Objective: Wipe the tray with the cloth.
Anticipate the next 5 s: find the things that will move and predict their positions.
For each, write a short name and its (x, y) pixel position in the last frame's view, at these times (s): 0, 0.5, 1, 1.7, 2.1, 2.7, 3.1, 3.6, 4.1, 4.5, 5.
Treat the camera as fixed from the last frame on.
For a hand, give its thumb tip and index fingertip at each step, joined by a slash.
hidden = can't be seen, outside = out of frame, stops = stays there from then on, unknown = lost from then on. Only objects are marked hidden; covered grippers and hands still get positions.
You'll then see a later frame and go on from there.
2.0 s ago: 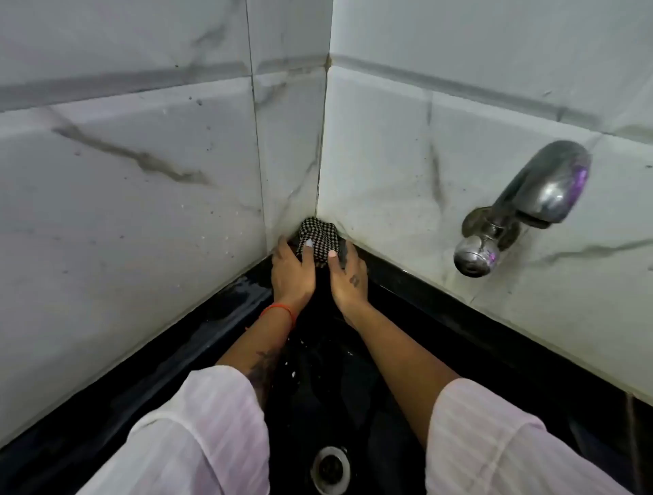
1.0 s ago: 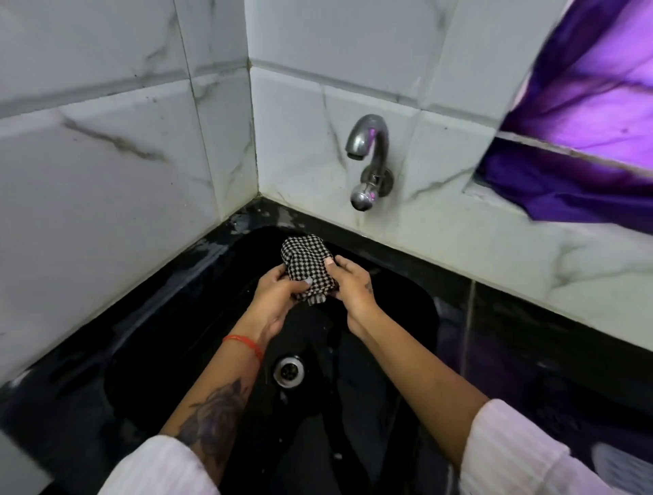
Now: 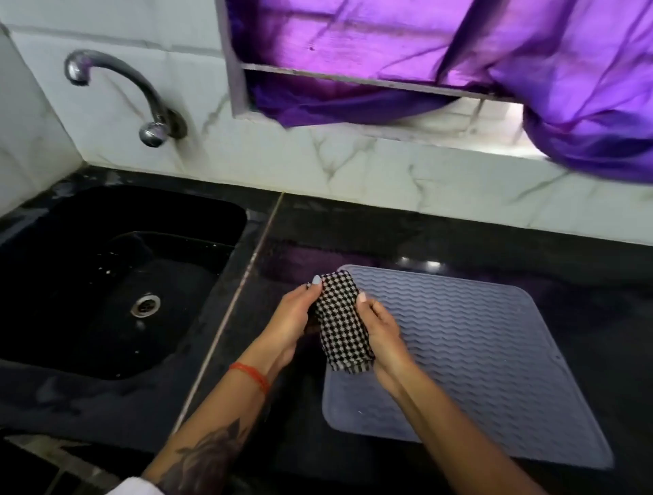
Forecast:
black and white checkered cloth: (341, 322) (454, 380) (476, 340) (532, 325) (529, 319) (533, 304) (517, 298) (533, 297) (520, 293) (520, 289) (503, 299)
left hand: (321, 280)/(337, 288) (357, 325)/(350, 318) (336, 324)/(313, 307) (338, 325)/(312, 306) (334, 320)/(314, 298) stops
right hand: (357, 295)/(344, 300) (461, 358)/(450, 348) (457, 357)/(486, 321) (534, 347)/(537, 320) (522, 338)/(529, 313) (540, 328)/(538, 304) (530, 320)/(524, 297) (539, 323)/(532, 301) (521, 316)/(515, 297) (519, 309)/(511, 294) (501, 323)/(494, 300)

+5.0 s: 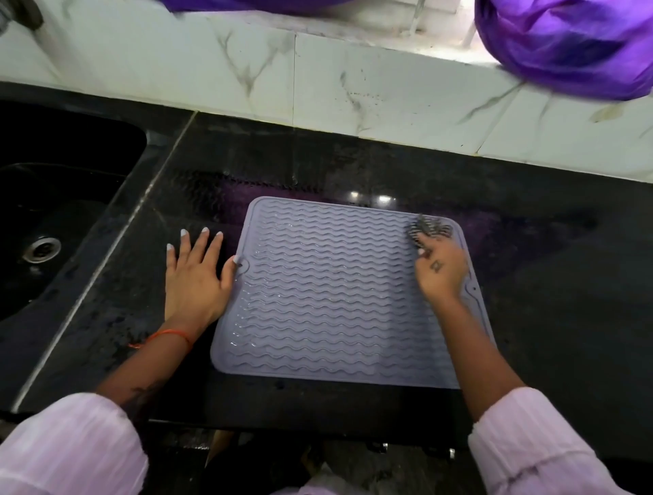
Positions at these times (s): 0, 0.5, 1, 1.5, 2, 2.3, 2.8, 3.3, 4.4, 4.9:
black and white checkered cloth: (428, 231) (433, 231) (448, 219) (434, 219) (376, 211) (324, 215) (314, 202) (296, 204) (255, 218) (286, 215)
right hand: (423, 256)/(420, 233) (435, 255)/(433, 231) (445, 235)/(453, 214) (431, 235)/(433, 215) (373, 233)/(379, 208) (331, 226)/(325, 200) (314, 216)/(316, 192) (292, 226)/(296, 195) (275, 235)/(246, 214) (291, 217)/(280, 185)

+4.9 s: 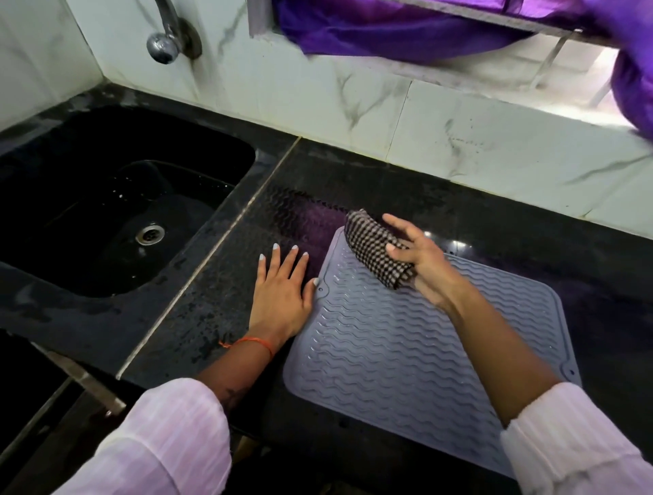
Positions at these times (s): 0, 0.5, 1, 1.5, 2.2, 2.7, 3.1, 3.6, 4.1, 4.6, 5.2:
black and white checkered cloth: (377, 250) (362, 251) (350, 234) (336, 257) (332, 274) (338, 282) (396, 270) (350, 236) (332, 278) (371, 281) (341, 287)
left hand: (316, 276)/(304, 250) (316, 276)/(304, 251) (314, 276)/(302, 252) (314, 277)/(302, 251) (306, 273)/(302, 249) (306, 274)/(303, 251) (308, 273)/(305, 250) (312, 273)/(304, 249) (305, 274)/(299, 243) (305, 273)/(299, 244) (309, 275)/(288, 241)
right hand: (381, 252)/(377, 220) (365, 265)/(371, 242) (354, 246)/(355, 221) (345, 273)/(336, 245) (345, 290)/(334, 259) (351, 287)/(333, 261) (381, 263)/(378, 259) (342, 228)/(351, 222) (323, 273)/(322, 264) (374, 269)/(369, 260) (348, 290)/(348, 261)

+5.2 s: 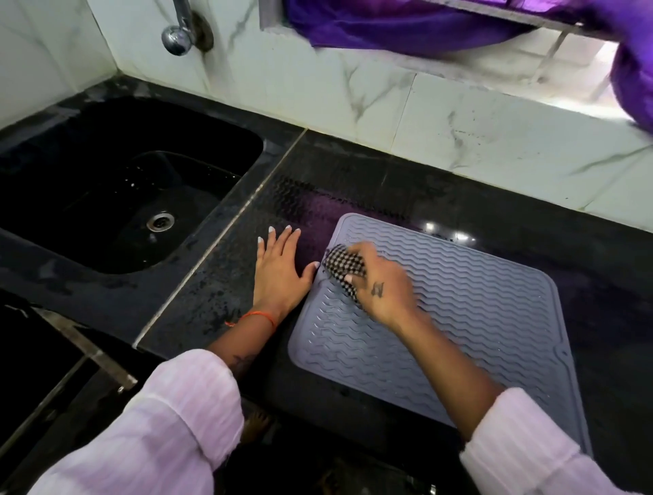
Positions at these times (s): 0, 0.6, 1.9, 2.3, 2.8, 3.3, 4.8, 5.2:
black and white checkered cloth: (344, 267) (331, 282) (318, 307) (308, 329) (303, 341) (372, 335) (299, 344) (313, 368)
left hand: (313, 257)/(294, 225) (309, 254)/(294, 228) (316, 268)/(292, 234) (316, 267)/(292, 235) (315, 267)/(293, 239) (315, 267)/(294, 240) (324, 272)/(297, 239) (322, 274)/(295, 242)
right hand: (351, 270)/(351, 243) (348, 291)/(337, 256) (331, 327)/(321, 288) (325, 358)/(311, 312) (333, 372)/(306, 323) (387, 318)/(368, 311) (322, 353)/(298, 325) (338, 370)/(310, 343)

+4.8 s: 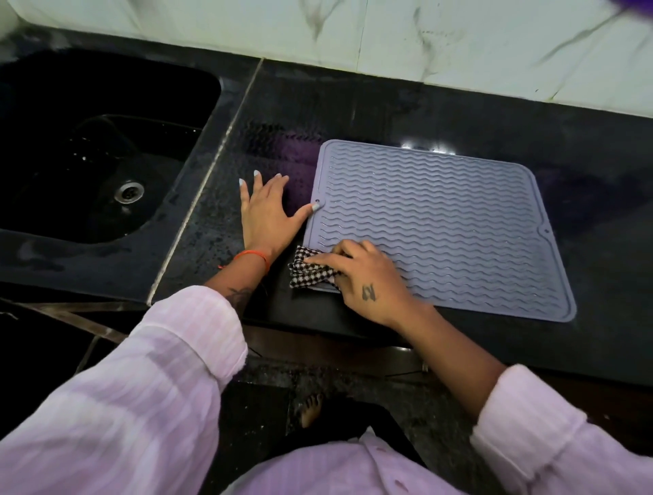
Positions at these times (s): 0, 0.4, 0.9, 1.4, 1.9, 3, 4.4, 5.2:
black and white checkered cloth: (310, 268) (328, 286) (358, 242) (322, 284) (378, 240) (342, 272) (432, 246) (495, 252)
left hand: (318, 200)/(283, 175) (316, 202)/(282, 178) (314, 200)/(283, 177) (316, 201)/(282, 176) (317, 200)/(282, 176) (316, 202)/(281, 177) (401, 211)/(390, 179) (407, 220)/(394, 194)
right hand: (333, 272)/(305, 251) (351, 283)/(321, 264) (349, 240)/(351, 221) (329, 288)/(311, 266) (360, 237)/(357, 229) (364, 278)/(345, 243) (435, 259)/(448, 215) (490, 263)/(502, 234)

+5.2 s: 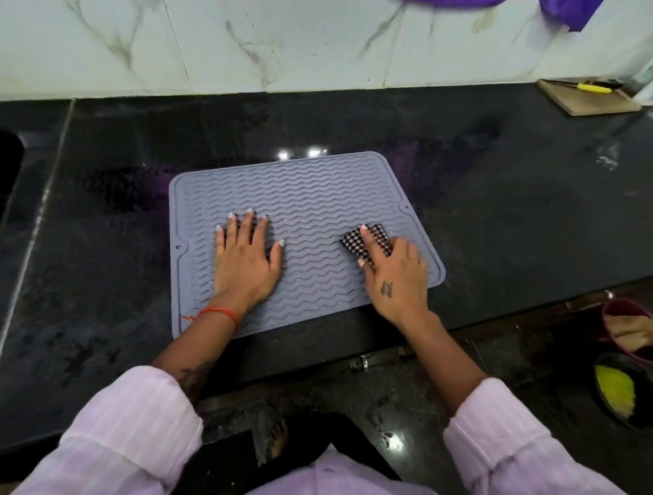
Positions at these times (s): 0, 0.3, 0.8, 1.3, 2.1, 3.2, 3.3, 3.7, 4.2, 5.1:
black and white checkered cloth: (365, 243) (373, 237) (386, 236) (397, 233) (415, 227) (421, 230) (407, 228) (448, 210) (402, 216) (428, 207)
left hand: (279, 238)/(261, 214) (306, 226)/(287, 197) (321, 215)/(303, 195) stops
right hand: (364, 255)/(367, 224) (374, 253)/(376, 221) (386, 256)/(386, 230) (397, 254)/(392, 224) (420, 217)/(418, 194) (414, 231)/(427, 215) (403, 235)/(415, 223) (450, 205)/(457, 198) (404, 228)/(418, 218) (427, 199)/(439, 189)

